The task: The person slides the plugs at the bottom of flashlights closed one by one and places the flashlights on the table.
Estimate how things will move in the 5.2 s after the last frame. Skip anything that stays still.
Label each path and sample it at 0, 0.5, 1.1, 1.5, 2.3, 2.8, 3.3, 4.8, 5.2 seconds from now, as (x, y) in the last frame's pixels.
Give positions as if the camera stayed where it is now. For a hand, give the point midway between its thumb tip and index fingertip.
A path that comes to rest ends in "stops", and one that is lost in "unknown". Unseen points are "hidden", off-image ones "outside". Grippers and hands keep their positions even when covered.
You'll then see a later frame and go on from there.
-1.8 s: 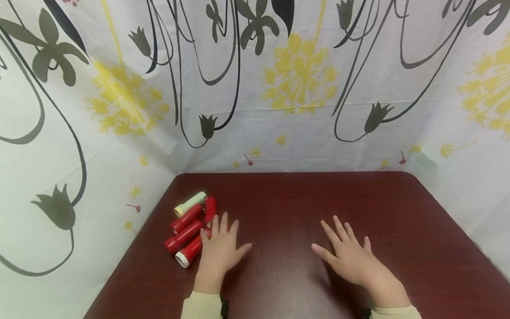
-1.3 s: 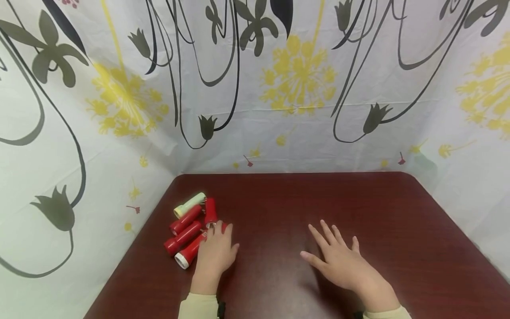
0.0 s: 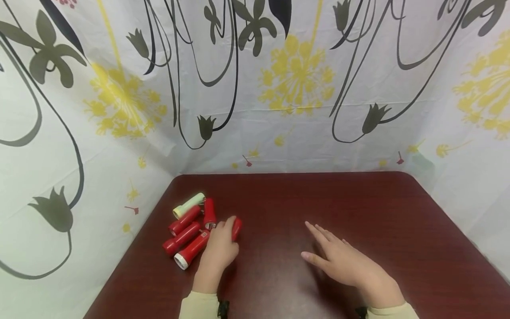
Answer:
small red flashlight: (233, 231) (239, 223) (255, 217) (263, 221) (265, 220) (267, 223) (267, 226) (253, 227) (246, 233)
left hand: (242, 233) (250, 221) (268, 217) (274, 221) (275, 219) (277, 222) (278, 224) (262, 224) (255, 218)
right hand: (307, 237) (307, 231) (304, 226) (303, 226) (301, 233) (299, 238) (300, 240) (311, 232) (312, 235)

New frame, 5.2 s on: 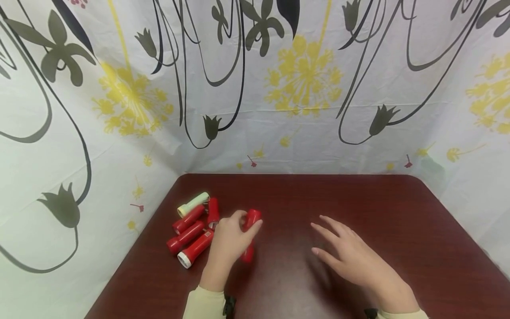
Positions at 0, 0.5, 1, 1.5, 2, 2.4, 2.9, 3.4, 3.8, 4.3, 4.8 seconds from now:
small red flashlight: (250, 234) (251, 206) (253, 197) (254, 203) stops
red flashlight with white rim: (196, 248) (196, 248) (196, 248) (196, 248) (196, 248) (196, 248) (196, 248) (196, 248) (196, 248) (204, 247) (208, 255)
left hand: (259, 219) (258, 195) (259, 190) (261, 193) (259, 188) (267, 182) (275, 215) (267, 230) (249, 236) (215, 244) (219, 256)
right hand: (316, 238) (315, 239) (317, 240) (320, 240) (325, 236) (330, 232) (336, 229) (331, 231) (318, 239) (300, 248) (301, 251)

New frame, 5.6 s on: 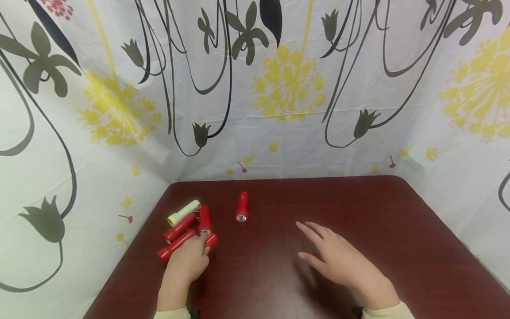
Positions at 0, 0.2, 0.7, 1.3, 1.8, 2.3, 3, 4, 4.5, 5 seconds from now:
red flashlight with white rim: (202, 247) (206, 242) (220, 241) (248, 240) (256, 242) (259, 244) (260, 245) (264, 255) (265, 249) (247, 252)
left hand: (214, 245) (222, 239) (235, 237) (262, 237) (270, 239) (274, 242) (275, 243) (282, 246) (281, 240) (261, 233)
right hand: (302, 238) (305, 235) (310, 231) (297, 242) (287, 254) (286, 257) (288, 256) (294, 251) (290, 249) (309, 240)

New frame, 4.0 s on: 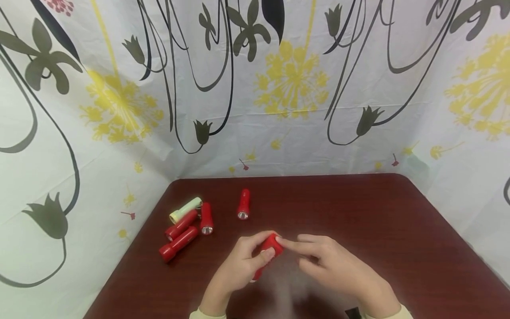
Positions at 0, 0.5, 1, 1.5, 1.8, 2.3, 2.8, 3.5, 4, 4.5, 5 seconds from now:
red flashlight with white rim: (265, 253) (267, 247) (249, 249) (246, 231) (250, 196) (259, 197) (260, 202) stops
left hand: (283, 244) (283, 239) (262, 231) (256, 210) (259, 182) (268, 189) (268, 191) (268, 189) (260, 196) (257, 221) (255, 242)
right hand: (295, 249) (291, 247) (310, 238) (313, 240) (313, 242) (317, 240) (321, 239) (320, 240) (323, 234) (324, 233) (319, 237)

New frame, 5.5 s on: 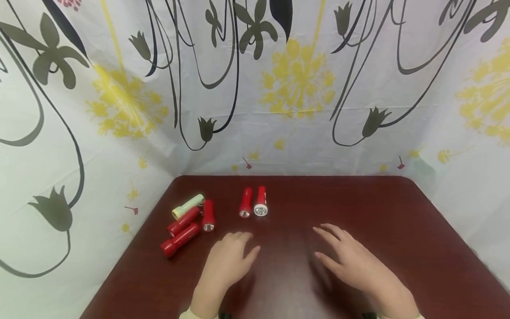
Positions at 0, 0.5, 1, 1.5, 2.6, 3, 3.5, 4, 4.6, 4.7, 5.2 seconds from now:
large all-red flashlight: (181, 240) (181, 240) (181, 240) (181, 240) (181, 240) (183, 235) (184, 245) (179, 233) (206, 230) (212, 227) (237, 238)
left hand: (260, 245) (261, 246) (259, 250) (258, 249) (209, 236) (193, 238) (190, 246) (184, 236) (219, 227) (226, 223) (251, 235)
right hand: (318, 242) (319, 243) (316, 247) (315, 246) (299, 252) (296, 251) (301, 249) (308, 247) (302, 243) (300, 242) (291, 245)

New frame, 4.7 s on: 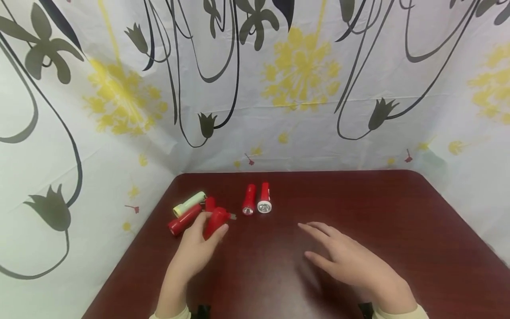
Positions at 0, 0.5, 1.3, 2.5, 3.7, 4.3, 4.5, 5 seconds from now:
large all-red flashlight: (213, 225) (238, 236) (248, 243) (253, 249) (246, 247) (240, 256) stops
left hand: (228, 221) (254, 233) (268, 242) (273, 250) (260, 243) (256, 244) stops
right hand: (306, 240) (296, 243) (284, 257) (292, 259) (308, 250) (310, 253) stops

